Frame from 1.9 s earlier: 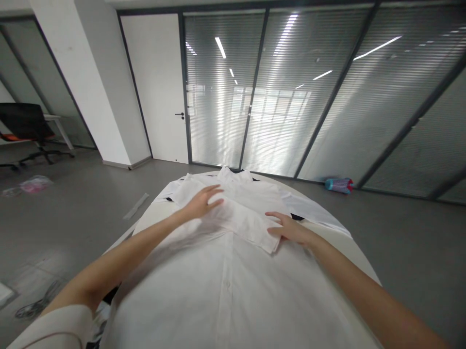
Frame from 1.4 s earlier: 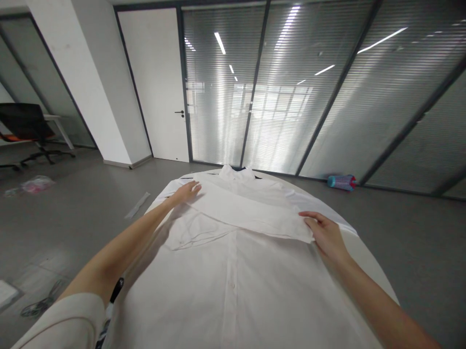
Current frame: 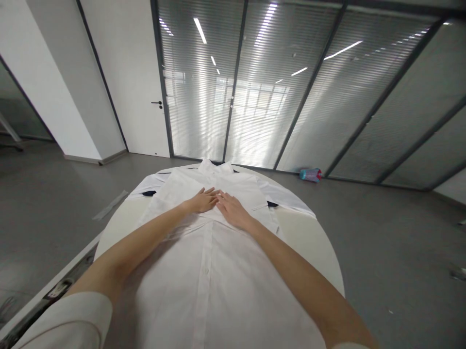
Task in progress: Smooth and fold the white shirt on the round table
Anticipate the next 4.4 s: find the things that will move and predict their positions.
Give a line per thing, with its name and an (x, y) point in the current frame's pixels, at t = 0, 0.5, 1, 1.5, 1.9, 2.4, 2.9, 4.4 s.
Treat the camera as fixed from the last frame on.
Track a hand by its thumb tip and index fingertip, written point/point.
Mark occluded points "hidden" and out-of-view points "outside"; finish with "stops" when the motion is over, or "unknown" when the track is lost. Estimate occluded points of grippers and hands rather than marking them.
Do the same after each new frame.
white long-sleeved shirt: (209, 242) (209, 242) (209, 242) (209, 242) (209, 242) (209, 247) (204, 260) (215, 236)
left hand: (218, 200)/(224, 195) (185, 202)/(189, 192) (206, 197)/(209, 187) (159, 226)/(164, 212) (100, 305)/(109, 280) outside/(74, 313) (77, 320)/(67, 300) unknown
right hand: (218, 204)/(216, 196) (262, 238)/(261, 221) (218, 215)/(216, 203) (261, 247)/(261, 230) (294, 299)/(293, 285) (311, 327)/(316, 320) (298, 310)/(301, 314) (229, 171)/(229, 166)

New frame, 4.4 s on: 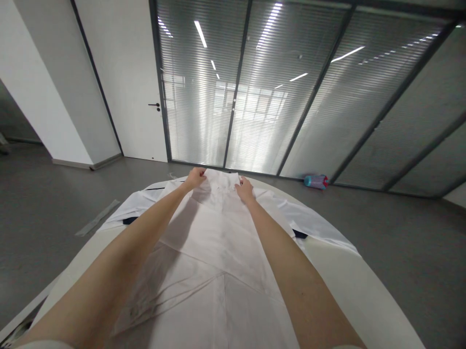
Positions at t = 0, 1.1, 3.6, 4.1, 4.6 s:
white long-sleeved shirt: (221, 271) (219, 271) (218, 278) (217, 276) (219, 284)
right hand: (237, 184)/(237, 178) (234, 202)/(237, 192) unknown

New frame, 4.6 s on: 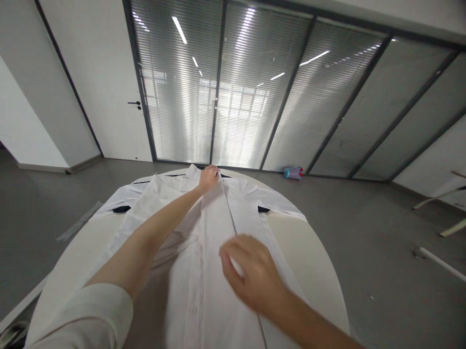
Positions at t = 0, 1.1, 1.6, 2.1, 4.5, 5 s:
white long-sleeved shirt: (202, 257) (197, 260) (197, 260) (197, 260) (195, 259) (191, 269)
left hand: (215, 175)/(219, 173) (224, 183)/(223, 176) (219, 198)/(219, 192) (148, 256)/(156, 238) unknown

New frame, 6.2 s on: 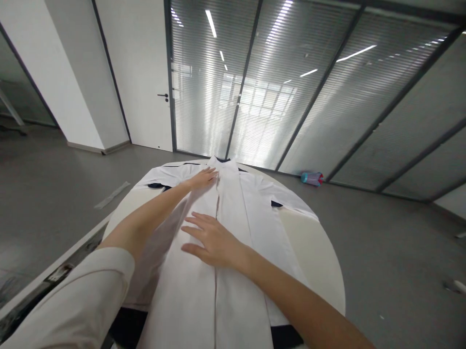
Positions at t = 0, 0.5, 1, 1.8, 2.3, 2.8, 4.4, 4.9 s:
white long-sleeved shirt: (217, 262) (217, 262) (217, 262) (209, 285) (212, 270) (215, 218) (216, 218) (217, 222)
left hand: (215, 180)/(218, 175) (219, 178)/(216, 169) (234, 221)/(232, 205) outside (138, 334)/(156, 329) (191, 207)/(188, 211) (203, 238)/(210, 215) unknown
right hand: (181, 254)/(180, 232) (167, 323)/(158, 288) unknown

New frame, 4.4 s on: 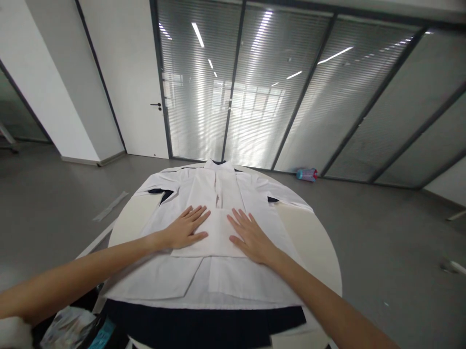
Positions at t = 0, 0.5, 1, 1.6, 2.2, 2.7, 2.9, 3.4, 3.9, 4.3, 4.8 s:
white long-sleeved shirt: (217, 215) (218, 220) (217, 222) (217, 225) (218, 222) (218, 225) (218, 223) (216, 227) (218, 223) (218, 219) (217, 200)
right hand: (232, 236)/(230, 217) (239, 176)/(237, 173) (233, 173)/(233, 172) (248, 208)/(241, 206) (226, 203)/(221, 195) (240, 208)/(231, 202) (237, 207)/(232, 205) (218, 197)/(223, 189) (252, 253)/(245, 240) (257, 248)/(247, 243) (249, 187)/(250, 193)

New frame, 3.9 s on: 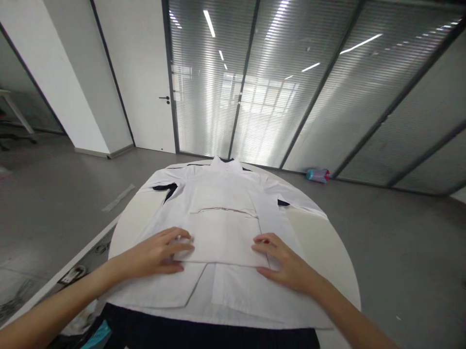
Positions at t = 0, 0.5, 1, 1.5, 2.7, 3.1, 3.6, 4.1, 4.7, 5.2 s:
white long-sleeved shirt: (224, 226) (224, 222) (224, 203) (224, 206) (221, 203) (222, 204) (222, 204) (222, 204) (222, 204) (229, 206)
left hand: (181, 261)/(194, 246) (178, 247)/(188, 245) (193, 181)/(189, 190) (197, 206)/(198, 205) (200, 202)/(192, 191) (219, 195)/(220, 189) (210, 194)/(209, 187) (202, 197)/(204, 191) (207, 204)/(208, 195) (201, 219)/(220, 211)
right hand: (260, 264)/(252, 248) (265, 258)/(255, 251) (259, 191)/(260, 197) (254, 206)/(254, 204) unknown

